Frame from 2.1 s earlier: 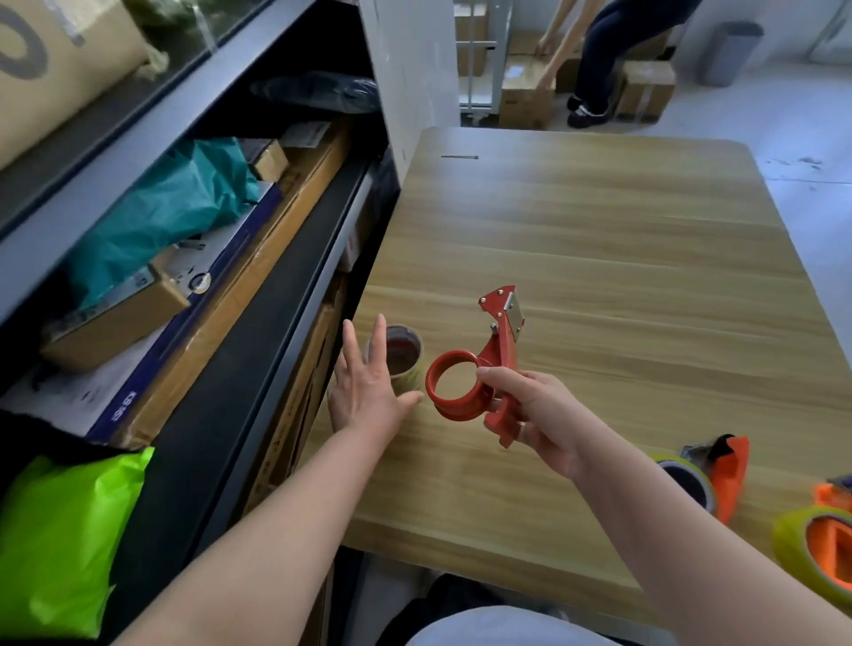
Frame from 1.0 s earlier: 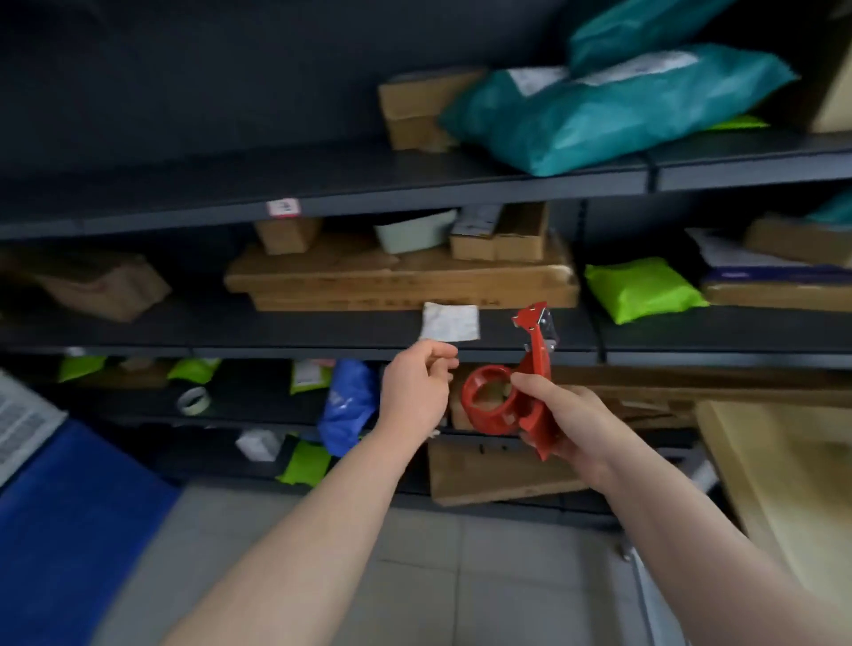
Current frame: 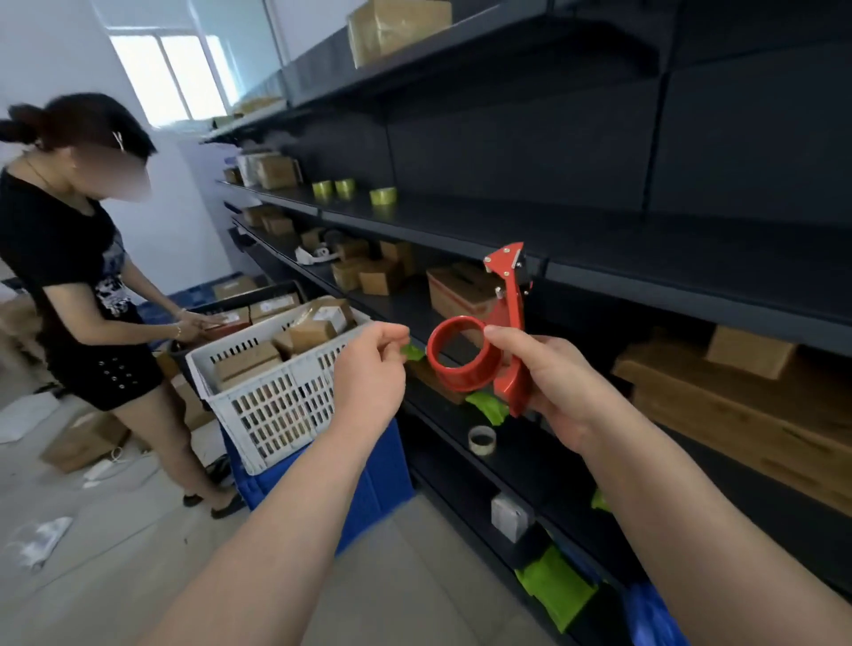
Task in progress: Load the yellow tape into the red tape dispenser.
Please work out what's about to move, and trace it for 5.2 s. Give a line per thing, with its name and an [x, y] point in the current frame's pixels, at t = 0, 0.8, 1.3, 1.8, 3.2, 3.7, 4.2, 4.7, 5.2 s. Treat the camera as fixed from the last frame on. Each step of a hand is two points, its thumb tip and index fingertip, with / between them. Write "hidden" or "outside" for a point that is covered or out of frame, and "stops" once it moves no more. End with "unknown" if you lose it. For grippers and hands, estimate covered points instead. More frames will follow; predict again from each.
red tape dispenser: [493, 338] [444, 210] [399, 186] [396, 187] [529, 373] outside hidden hidden hidden
yellow tape roll: [383, 197] [383, 197] [383, 197] [384, 192] [633, 323] outside hidden hidden hidden
left hand: [389, 341]/[409, 328] [391, 229]/[396, 223] [368, 197]/[371, 195] [377, 202]/[382, 186] [615, 312]/[636, 308] outside unknown
right hand: [480, 325]/[481, 347] [431, 198]/[436, 217] [387, 177]/[396, 195] [391, 181]/[396, 194] [535, 355]/[523, 381] outside unknown

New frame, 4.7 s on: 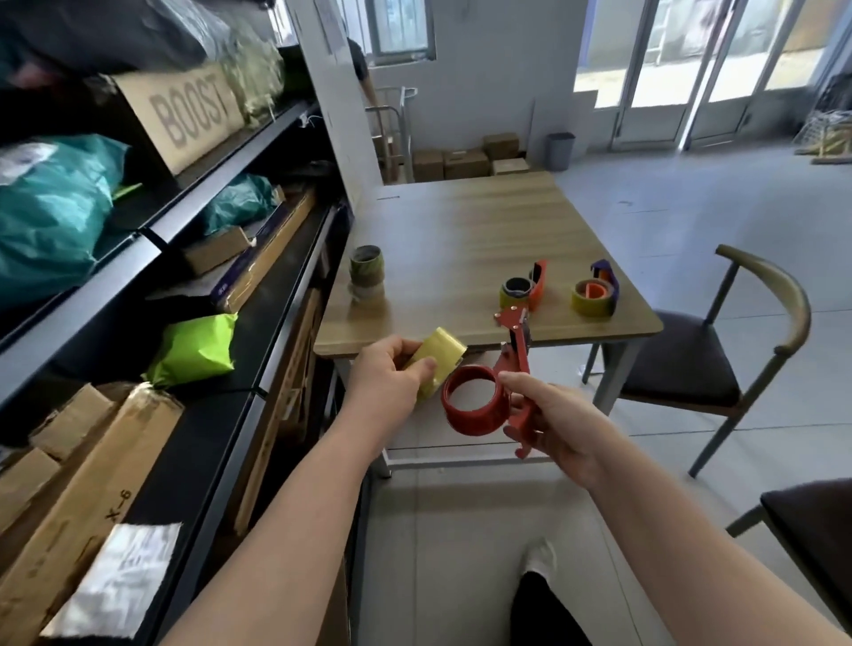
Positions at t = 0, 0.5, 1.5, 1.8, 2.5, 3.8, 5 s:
red tape dispenser: [502, 384] [500, 283] [500, 195] [472, 191] [474, 179] [488, 212] [468, 192]
yellow tape roll: [434, 361] [465, 268] [476, 200] [448, 204] [451, 180] [482, 194] [464, 206]
left hand: [434, 355]/[434, 346] [466, 266]/[467, 255] [476, 213]/[473, 203] [443, 221]/[441, 209] [435, 167]/[444, 176] [477, 194]/[478, 184] [441, 171]/[443, 170]
right hand: [495, 376]/[496, 397] [496, 276]/[494, 296] [495, 188]/[487, 216] [463, 197]/[465, 203] [470, 183]/[460, 180] [484, 169]/[466, 195] [464, 217]/[455, 206]

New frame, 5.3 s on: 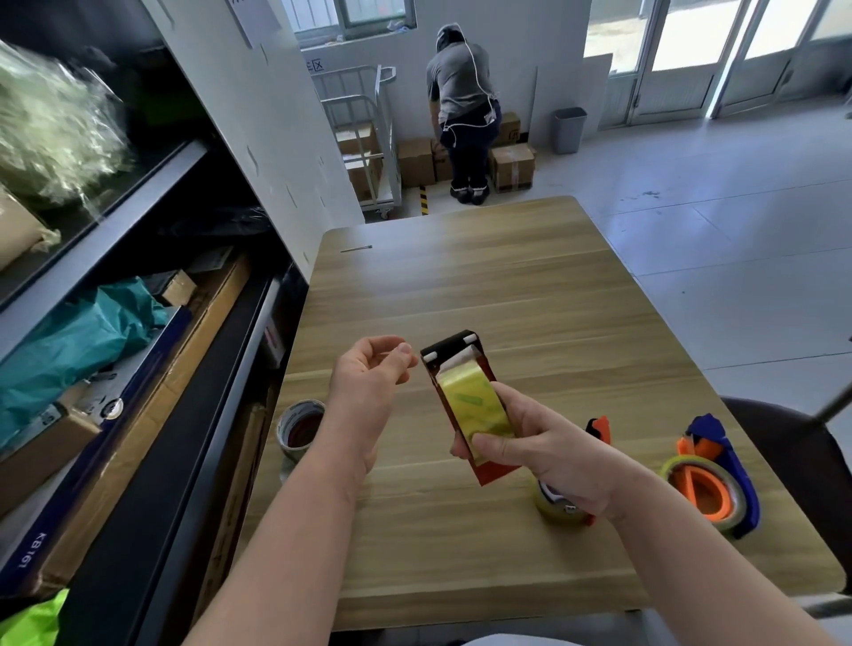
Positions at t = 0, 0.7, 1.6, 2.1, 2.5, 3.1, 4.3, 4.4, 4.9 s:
red tape dispenser: [470, 397] [469, 345] [497, 365] [512, 373] [526, 386] [508, 398] [502, 419] stops
yellow tape roll: [474, 406] [460, 393] [445, 412] [472, 437] [487, 452] [477, 471] [491, 507] [489, 498] [503, 503]
left hand: [406, 343]/[410, 343] [452, 346]/[460, 382] [441, 355]/[453, 392] [471, 328]/[488, 338] [462, 365]/[458, 360] [469, 340]/[457, 353] [475, 323]/[467, 290] [478, 320]/[471, 285] [456, 316]/[445, 273]
right hand: [469, 443]/[449, 403] [443, 424]/[453, 429] [468, 416]/[437, 376] [491, 423]/[463, 391] [508, 439]/[475, 415] [493, 429]/[442, 419] [491, 467]/[436, 446] [490, 454]/[431, 433] [501, 449]/[423, 418]

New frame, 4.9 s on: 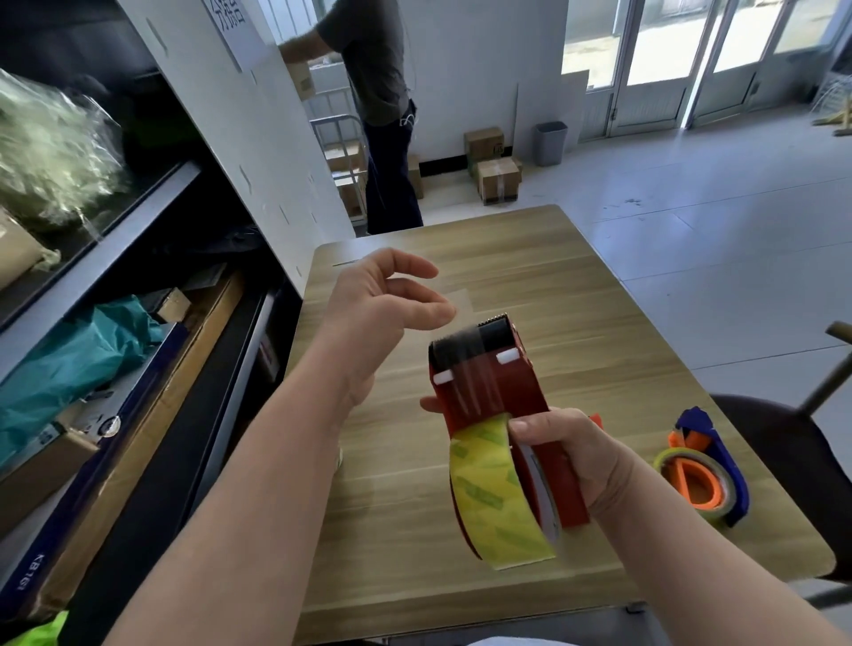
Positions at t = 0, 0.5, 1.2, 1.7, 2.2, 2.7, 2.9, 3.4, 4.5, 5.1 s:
red tape dispenser: [502, 410] [501, 409] [528, 320] [485, 343] [464, 358] [460, 403] [474, 418] [481, 393] [483, 371] [488, 368]
yellow tape roll: [501, 490] [507, 494] [483, 345] [437, 339] hidden hidden hidden hidden hidden hidden
left hand: [449, 316]/[437, 277] [454, 335]/[478, 305] [485, 322]/[454, 298] [453, 326]/[456, 310] [464, 319]/[446, 278] [412, 282]/[413, 299] [380, 258]/[382, 276] [439, 276]/[436, 282] [454, 307]/[441, 335] [470, 330]/[467, 331]
right hand: [496, 438]/[422, 415] [501, 437]/[443, 429] [485, 318]/[504, 299] [473, 387]/[467, 315] [460, 394]/[478, 307] [448, 426]/[457, 353] [460, 434]/[467, 376] [465, 395]/[481, 357] [484, 340]/[487, 329] [493, 339]/[490, 322]

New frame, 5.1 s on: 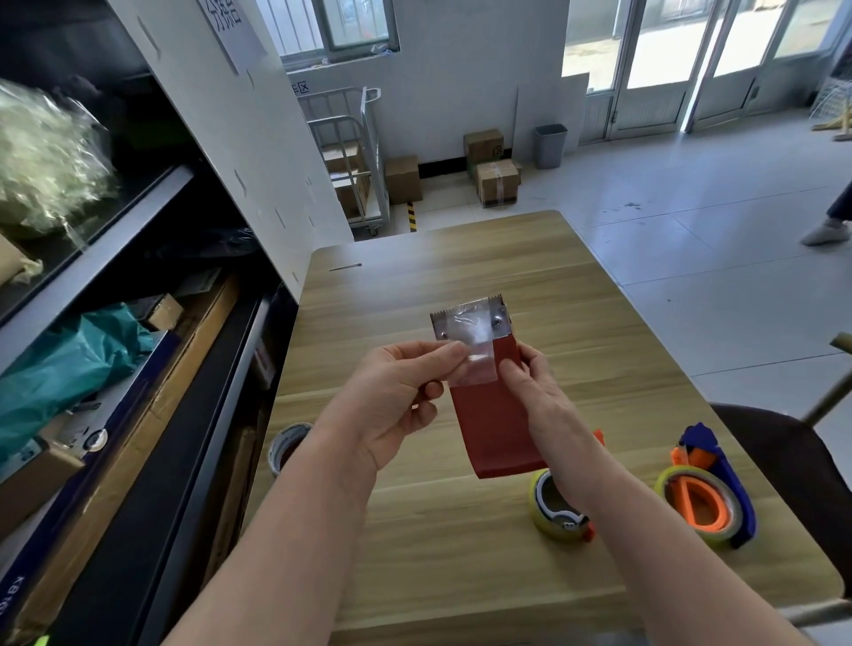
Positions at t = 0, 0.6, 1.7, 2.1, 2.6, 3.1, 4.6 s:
red tape dispenser: [489, 389] [494, 383] [504, 384] [502, 385] [501, 385] [494, 377] [506, 396]
left hand: [470, 352]/[467, 353] [485, 342]/[483, 341] [504, 343]/[500, 346] [500, 343]/[494, 348] [478, 330]/[480, 340] [488, 334]/[476, 343] [508, 427]/[491, 431]
right hand: [493, 360]/[491, 340] [480, 360]/[491, 337] [517, 336]/[503, 333] [487, 359]/[497, 332] [499, 351]/[491, 336] [490, 342]/[488, 328] [495, 408]/[469, 396]

